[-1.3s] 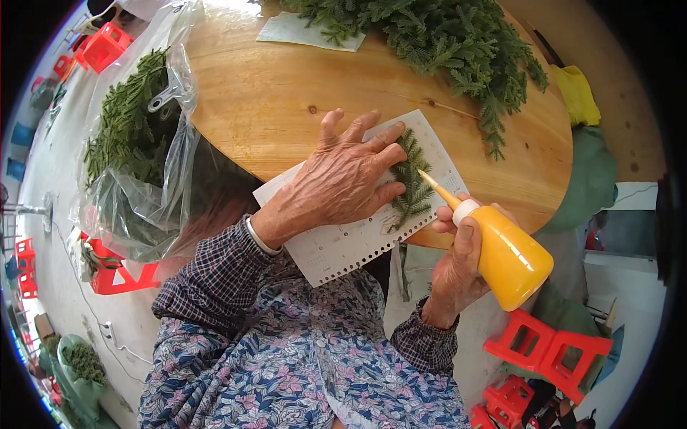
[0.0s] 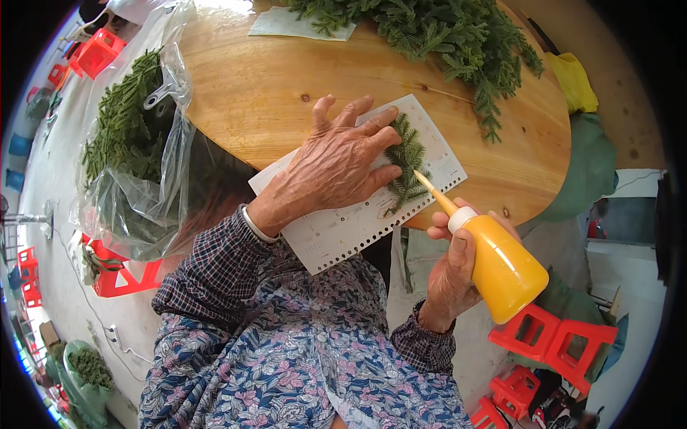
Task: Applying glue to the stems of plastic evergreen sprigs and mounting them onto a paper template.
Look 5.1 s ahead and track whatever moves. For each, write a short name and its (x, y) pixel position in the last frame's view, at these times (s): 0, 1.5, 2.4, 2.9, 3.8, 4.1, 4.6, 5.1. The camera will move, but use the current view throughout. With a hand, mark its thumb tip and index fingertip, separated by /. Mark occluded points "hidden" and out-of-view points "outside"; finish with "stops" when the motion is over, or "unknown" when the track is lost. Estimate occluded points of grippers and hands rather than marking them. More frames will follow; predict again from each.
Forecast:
yellow glue squeeze bottle: (497, 263) (491, 234) outside hidden hidden hidden hidden (582, 157)
left hand: (391, 172)/(387, 144) (367, 113)/(361, 89) outside outside unknown
right hand: (464, 228)/(494, 209) (444, 192)/(486, 170) outside unknown

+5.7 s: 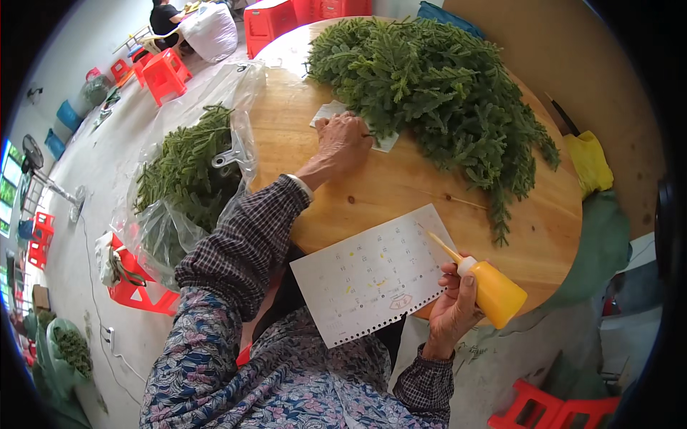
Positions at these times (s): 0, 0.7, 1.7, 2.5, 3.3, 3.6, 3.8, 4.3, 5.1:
yellow glue squeeze bottle: (493, 292) (468, 316) (456, 326) (458, 331) (459, 340) (455, 354) (460, 361) (463, 368) (456, 351)
white perforated calendar sheet: (378, 275) (378, 275) (378, 275) (378, 275) (378, 275) (378, 275) (378, 275) (378, 275) (374, 306)
green plastic evergreen sprig: hidden (375, 221) (367, 281) (355, 287) (374, 290) (376, 291) (380, 288) (389, 298) (406, 279)
green plastic evergreen sprig: hidden (394, 217) (367, 208) stops
left hand: (371, 135)/(365, 137) (366, 216)/(361, 212) (360, 274)/(364, 263) (365, 270)/(369, 257) (352, 307)/(359, 301) (352, 308)/(358, 301) (357, 301)/(366, 294) (372, 291)/(386, 287) (369, 279)/(381, 274)
right hand: (469, 274)/(489, 259) (448, 302)/(467, 287) (438, 309)/(458, 294) (442, 312)/(459, 294) (447, 324)/(456, 303) (447, 342)/(457, 317) (451, 348)/(467, 325) (457, 356)/(466, 333) (450, 336)/(467, 316)

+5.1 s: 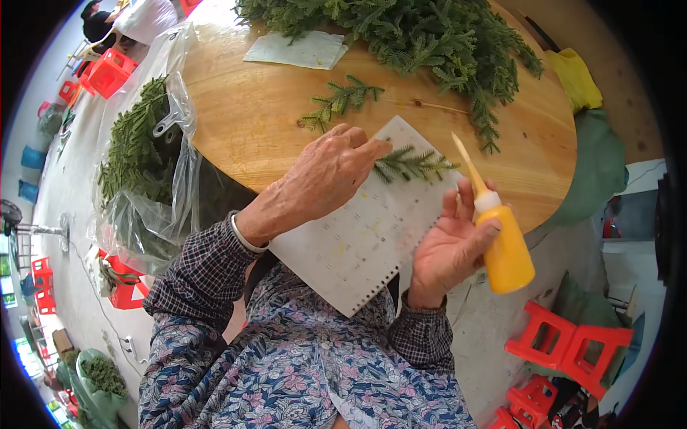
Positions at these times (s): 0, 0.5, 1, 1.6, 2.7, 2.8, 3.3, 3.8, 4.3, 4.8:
yellow glue squeeze bottle: (503, 245) (506, 234) (511, 223) (507, 229) (468, 215) (464, 213) (458, 216) (457, 224) (462, 237) (459, 255)
white perforated calendar sheet: (363, 217) (372, 205) (383, 166) stops
green plastic evergreen sprig: (410, 164) (393, 195) (382, 141) (383, 172) (389, 169) stops
left hand: (367, 162)/(381, 152) (344, 207)/(367, 182) (365, 179)/(381, 158) (366, 185)/(376, 160) (354, 184)/(358, 146) (350, 185)/(355, 146) (345, 185)/(350, 148) (345, 185)/(346, 149) (345, 188)/(346, 152) (348, 190)/(349, 155)
right hand: (498, 222)/(504, 198) (501, 213)/(505, 192) (502, 201)/(502, 184) (496, 207)/(506, 186) (415, 183)/(458, 163) (409, 182)/(453, 160) (394, 183)/(442, 162) (395, 192)/(443, 171) (396, 203)/(447, 180) (401, 217)/(450, 199)

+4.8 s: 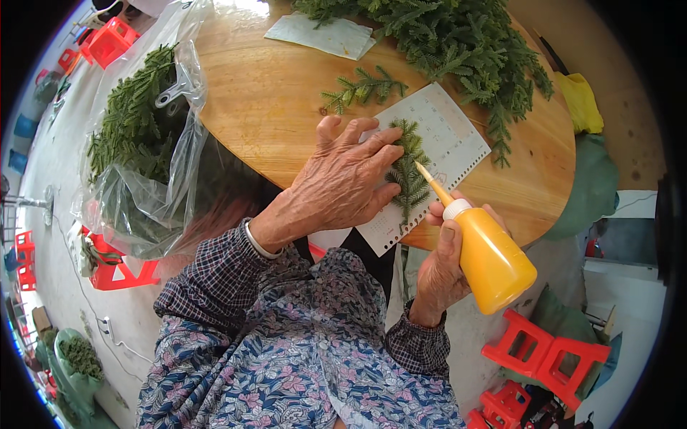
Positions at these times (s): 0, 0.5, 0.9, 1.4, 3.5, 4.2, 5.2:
yellow glue squeeze bottle: (491, 255) (493, 272) (493, 278) (491, 290) (482, 335) (477, 335) (470, 349)
left hand: (391, 187)/(396, 154) (394, 189)/(397, 157) (393, 193)/(396, 160) (397, 193)/(399, 162) (398, 203)/(398, 173) (396, 206)/(395, 173) (396, 209)/(395, 176)
right hand: (446, 218)/(486, 207) (449, 234)/(490, 220) (453, 246)/(490, 227) (454, 258)/(492, 237) (452, 313)/(492, 283) (446, 314)/(488, 284) (441, 330)/(483, 301)

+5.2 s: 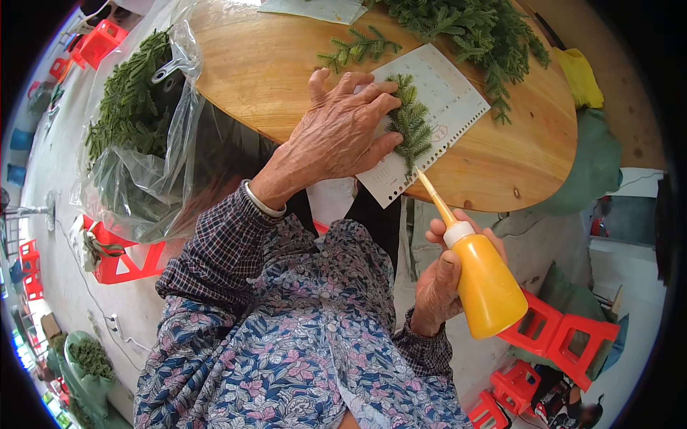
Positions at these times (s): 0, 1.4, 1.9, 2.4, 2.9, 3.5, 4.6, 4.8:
yellow glue squeeze bottle: (484, 280) (521, 309) (523, 285) (517, 200) (536, 235) (528, 234) (534, 246) (536, 246)
green plastic evergreen sprig: (409, 121) (406, 107) (192, 12) hidden hidden hidden hidden hidden
green plastic evergreen sprig: (360, 49) (360, 49) (360, 49) (360, 49) (365, 36) (400, 129) (397, 76) (416, 117)
left hand: (392, 138)/(388, 106) (363, 97)/(377, 82) (107, 48)/(108, 38) (271, 28)/(273, 13) (371, 49)/(362, 34) (409, 125)/(412, 102) (406, 99)/(405, 65) (421, 157)/(413, 115)
right hand: (450, 254)/(492, 226) (512, 305)/(529, 245) (537, 288)/(529, 211) (515, 190)/(503, 154) (536, 227)/(527, 192) (522, 222)/(527, 186) (530, 232)/(526, 201) (535, 233)/(529, 202)

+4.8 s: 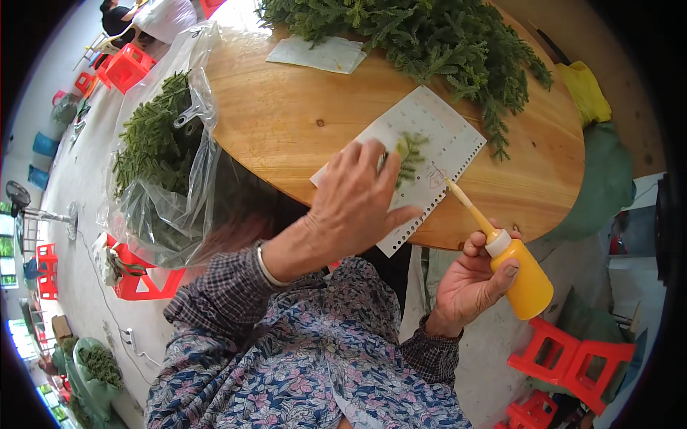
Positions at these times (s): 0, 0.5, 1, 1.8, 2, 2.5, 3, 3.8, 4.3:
yellow glue squeeze bottle: (520, 276) (520, 277) (529, 287) (519, 276) (517, 273) (517, 270) (515, 260) (505, 219) (481, 193)
white perforated calendar sheet: (399, 168) (382, 134) (391, 145) (388, 166) stops
green plastic evergreen sprig: (407, 158) (350, 125) (387, 183) (383, 168) (384, 163) (382, 162) (388, 163) stops
left hand: (403, 198)/(392, 160) (324, 134)/(342, 110) (353, 181)/(379, 162) (369, 191)/(376, 140) (365, 191)/(376, 157) (375, 175)/(378, 150) (379, 181)/(376, 166) (376, 174)/(378, 140) (373, 172)/(369, 142)

